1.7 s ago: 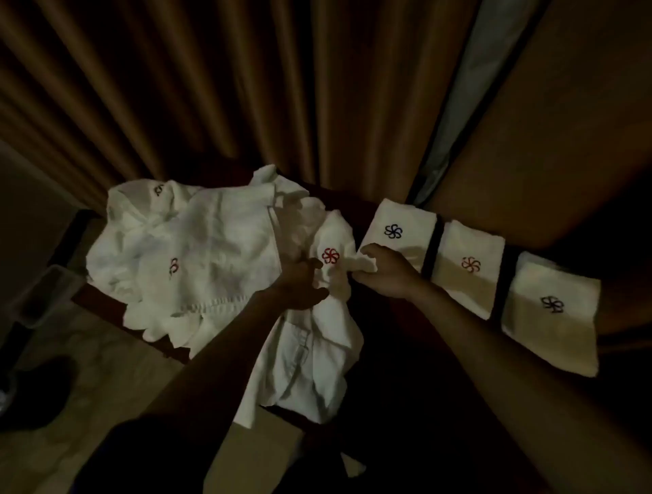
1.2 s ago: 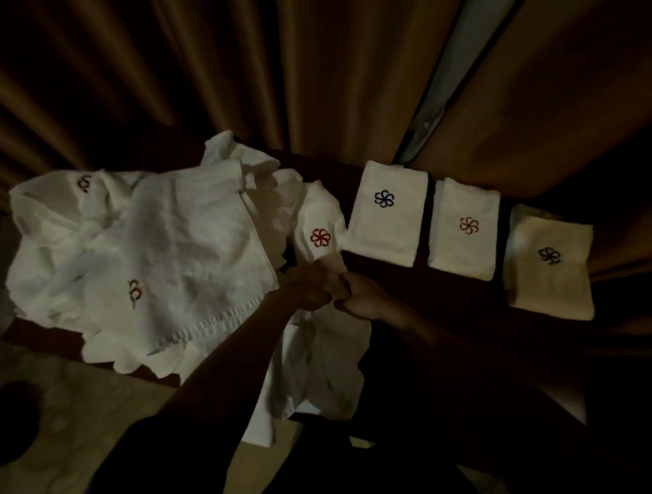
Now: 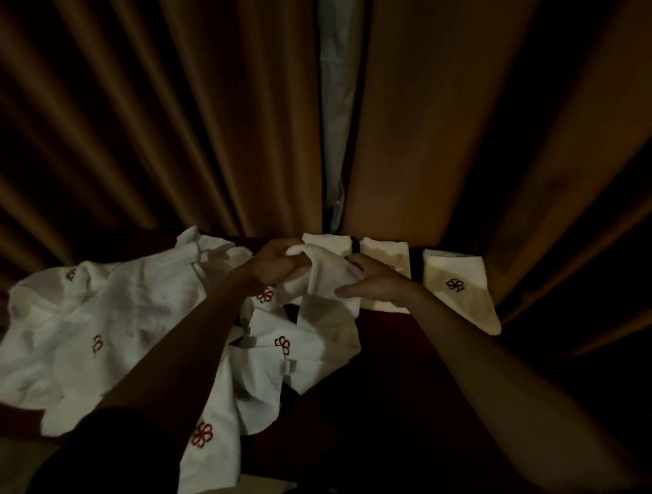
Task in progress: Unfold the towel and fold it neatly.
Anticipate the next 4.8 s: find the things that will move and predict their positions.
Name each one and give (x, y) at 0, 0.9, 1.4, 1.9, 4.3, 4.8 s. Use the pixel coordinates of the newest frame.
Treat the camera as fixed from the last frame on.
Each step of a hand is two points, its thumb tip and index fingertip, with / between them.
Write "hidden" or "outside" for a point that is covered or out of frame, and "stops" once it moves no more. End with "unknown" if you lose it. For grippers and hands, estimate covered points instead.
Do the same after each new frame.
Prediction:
white towel with red flower: (318, 316) (361, 367) (365, 367) (358, 404) (364, 374) (365, 372)
left hand: (313, 256)/(317, 255) (327, 363)/(327, 323) (294, 339)/(282, 333) (289, 381)/(266, 376) (333, 388)/(317, 348) (333, 382)/(316, 342)
right hand: (332, 291)/(338, 266) (407, 331)/(415, 316) (462, 348)/(474, 341) (468, 416)/(499, 398) (480, 371)/(491, 381) (491, 395)/(498, 392)

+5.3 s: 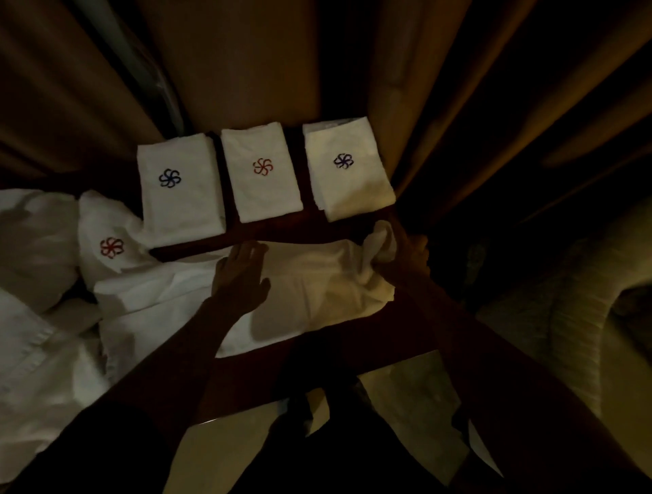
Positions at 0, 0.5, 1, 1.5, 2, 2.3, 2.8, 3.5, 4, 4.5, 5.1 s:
white towel with red flower: (267, 297) (278, 293) (286, 295) (276, 294) (278, 307) (280, 312) (282, 316) (272, 305) (265, 299) (260, 299) (221, 313)
left hand: (268, 282)/(262, 249) (288, 291)/(277, 244) (284, 261)/(271, 240) (212, 275)/(207, 247) (206, 310)/(193, 290) (198, 326)/(184, 307) (218, 356)/(200, 328) (187, 336)/(170, 320) (163, 338)/(123, 343) (141, 322)/(125, 321) (50, 343)/(32, 337)
right hand: (373, 259)/(390, 223) (408, 251)/(419, 233) (385, 291)/(392, 263) (391, 268)/(402, 250) (409, 260)/(410, 244) (422, 250)/(420, 256) (399, 302)/(400, 273) (315, 314)/(309, 294) (322, 301)/(316, 275) (296, 314)/(281, 288) (250, 315)/(244, 288)

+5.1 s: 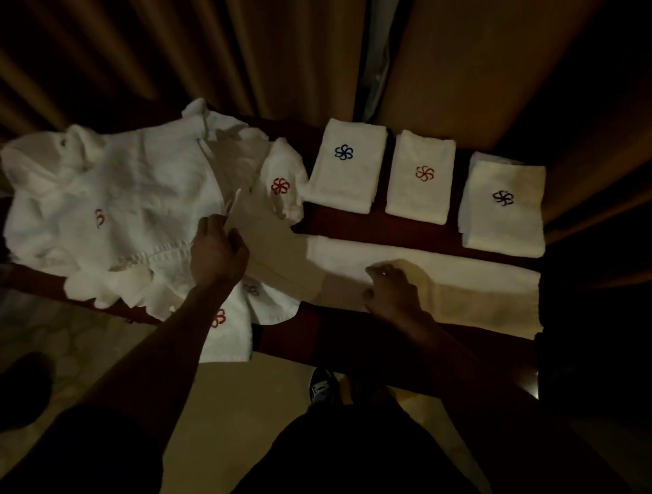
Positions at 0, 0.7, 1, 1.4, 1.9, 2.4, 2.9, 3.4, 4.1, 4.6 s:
white towel with red flower: (372, 273) (395, 276) (395, 276) (401, 271) (401, 270) (386, 281) (339, 272) (351, 269) (350, 272) (351, 275)
left hand: (235, 234)/(225, 224) (390, 266)/(387, 247) (473, 282)/(474, 267) (496, 285)/(501, 263) (500, 271)/(498, 261) (422, 245)/(427, 241) (356, 234)/(366, 230) (364, 237)/(361, 228) (361, 254)/(336, 231) (357, 274)/(353, 252)
right hand: (367, 290)/(368, 266) (475, 300)/(490, 287) (530, 327)/(550, 315) (521, 323)/(542, 323) (532, 310)/(537, 307) (441, 283)/(445, 283) (361, 272)/(365, 263) (397, 281)/(413, 253) (395, 287)/(417, 254) (391, 295)/(413, 254)

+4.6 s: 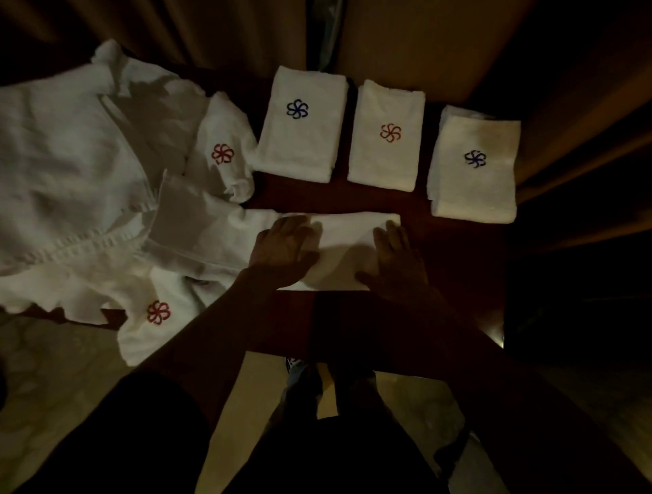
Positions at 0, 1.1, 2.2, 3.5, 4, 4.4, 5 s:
white towel with red flower: (311, 255) (274, 251) (312, 258) (341, 251) (340, 260) (345, 270) (343, 266)
left hand: (317, 254)/(312, 228) (177, 191)/(163, 189) (242, 163)/(232, 155) (352, 236)/(337, 206) (338, 237)/(320, 216) (336, 250)/(313, 227) (331, 243)/(310, 231)
right hand: (356, 274)/(379, 227) (140, 263)/(176, 232) (244, 224)/(257, 239) (378, 251)/(406, 244) (397, 260)/(417, 256) (368, 269)/(391, 279) (368, 269)/(379, 268)

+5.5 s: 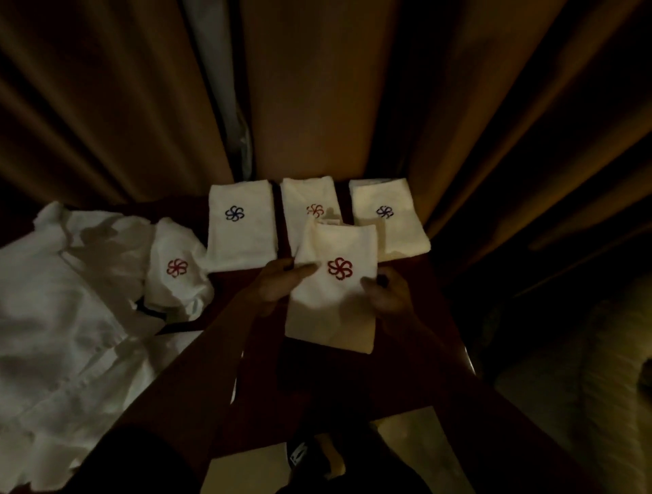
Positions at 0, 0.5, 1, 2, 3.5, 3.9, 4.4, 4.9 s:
white towel with red flower: (334, 285) (385, 226) (389, 219) (388, 211) stops
white towel with red flower: (56, 311) (56, 311) hidden hidden (34, 302) (45, 306) (79, 288) (183, 228)
left hand: (322, 265)/(316, 265) (366, 216)/(362, 215) (372, 210)/(364, 208) (389, 229)/(363, 197) (60, 376)/(29, 361) (24, 381)/(26, 370) (68, 286)/(49, 286) (112, 245)/(97, 220)
right hand: (363, 277)/(368, 273) (412, 214)/(416, 212) (415, 204)/(419, 201) (396, 219)/(411, 202) (89, 367)/(63, 334) (96, 362)/(87, 345) (110, 254)/(116, 263) (195, 143)/(188, 154)

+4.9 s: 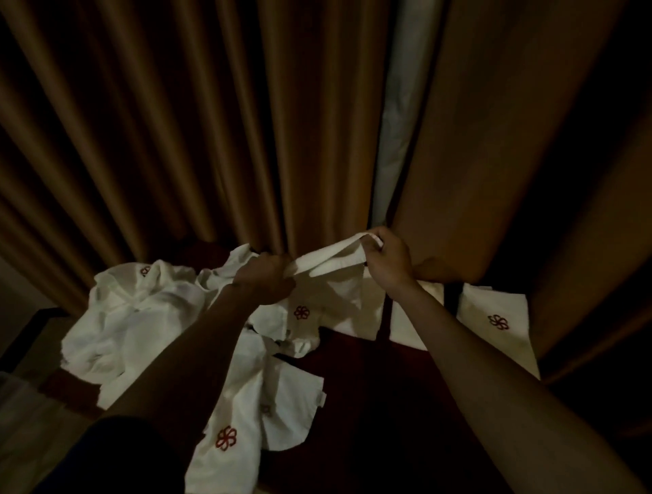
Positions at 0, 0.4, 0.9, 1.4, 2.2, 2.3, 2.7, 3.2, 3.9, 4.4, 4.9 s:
white towel with red flower: (321, 285) (353, 283) (386, 305) (408, 358) (400, 348) (397, 348) (390, 348) (390, 353) (402, 384) (405, 403) (415, 411)
left hand: (292, 280)/(289, 263) (308, 249)/(304, 242) (322, 282)/(329, 275) (393, 303)/(383, 320) (381, 339)/(371, 328) (365, 340)/(354, 320) (331, 343)/(324, 315) (331, 319)/(319, 313) (350, 360)/(340, 362) (333, 368)/(318, 347) (325, 368)/(313, 349)
right hand: (366, 237)/(360, 242) (424, 231)/(419, 235) (471, 262)/(472, 261) (434, 305)/(428, 315) (451, 361)/(448, 352) (453, 359)/(449, 351) (454, 355)/(454, 357) (469, 363)/(469, 353) (489, 371)/(485, 365) (508, 424)/(511, 413) (523, 420)/(526, 402)

